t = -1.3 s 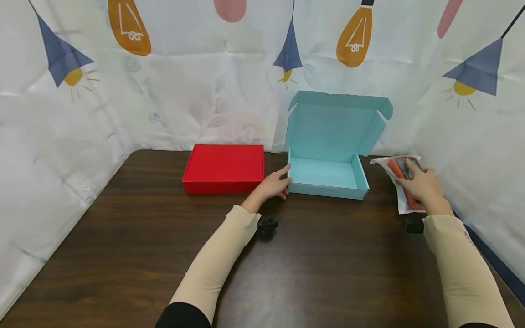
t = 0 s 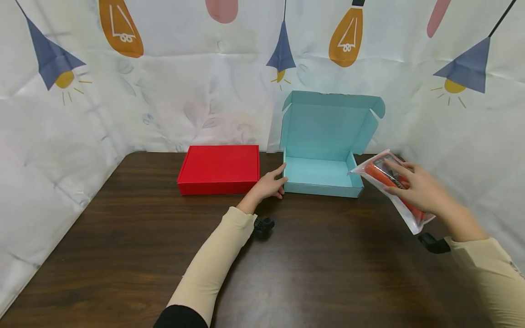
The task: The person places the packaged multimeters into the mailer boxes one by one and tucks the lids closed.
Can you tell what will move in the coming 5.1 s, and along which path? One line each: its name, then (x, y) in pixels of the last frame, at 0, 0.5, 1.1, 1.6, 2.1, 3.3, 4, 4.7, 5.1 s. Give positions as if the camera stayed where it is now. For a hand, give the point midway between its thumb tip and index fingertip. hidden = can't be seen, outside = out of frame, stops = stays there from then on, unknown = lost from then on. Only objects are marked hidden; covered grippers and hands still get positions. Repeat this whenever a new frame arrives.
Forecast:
orange multimeter in plastic bag: (395, 190) (369, 178) (340, 165) (332, 160) (321, 159) (315, 169) stops
left hand: (279, 171) (279, 171) (280, 172) (279, 172) (279, 172) (280, 171) (280, 171) (271, 155) (266, 142)
right hand: (380, 173) (350, 167) (321, 160) (312, 158) (303, 161) (299, 169) (297, 170) (325, 163) (368, 145)

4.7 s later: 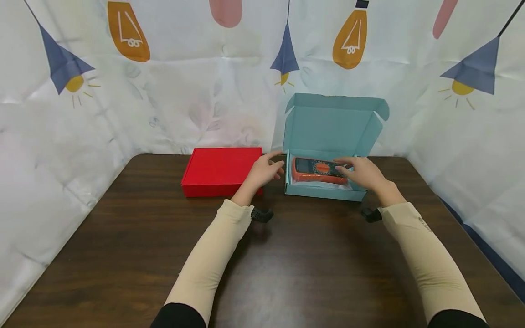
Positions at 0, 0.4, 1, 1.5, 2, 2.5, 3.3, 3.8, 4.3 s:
left hand: (274, 157) (270, 144) (275, 140) (281, 136) (276, 141) (274, 143) (271, 126) (279, 145) (278, 164)
right hand: (329, 165) (373, 147) (366, 142) (366, 141) (355, 147) (353, 150) (381, 131) (367, 151) (364, 166)

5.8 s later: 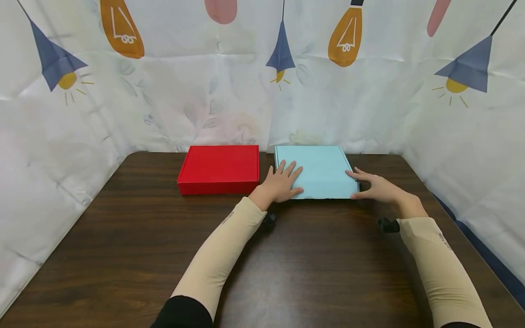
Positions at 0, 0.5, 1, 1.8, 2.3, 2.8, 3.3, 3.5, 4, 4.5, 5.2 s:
right hand: (343, 185) (343, 186) (345, 188) (347, 185) (346, 185) (332, 176) (332, 176) unknown

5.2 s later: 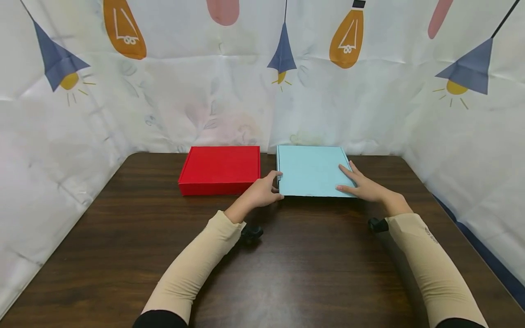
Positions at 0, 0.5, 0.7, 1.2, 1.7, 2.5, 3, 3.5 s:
left hand: (275, 186) (274, 184) (275, 184) (285, 177) (290, 179) (289, 180) unknown

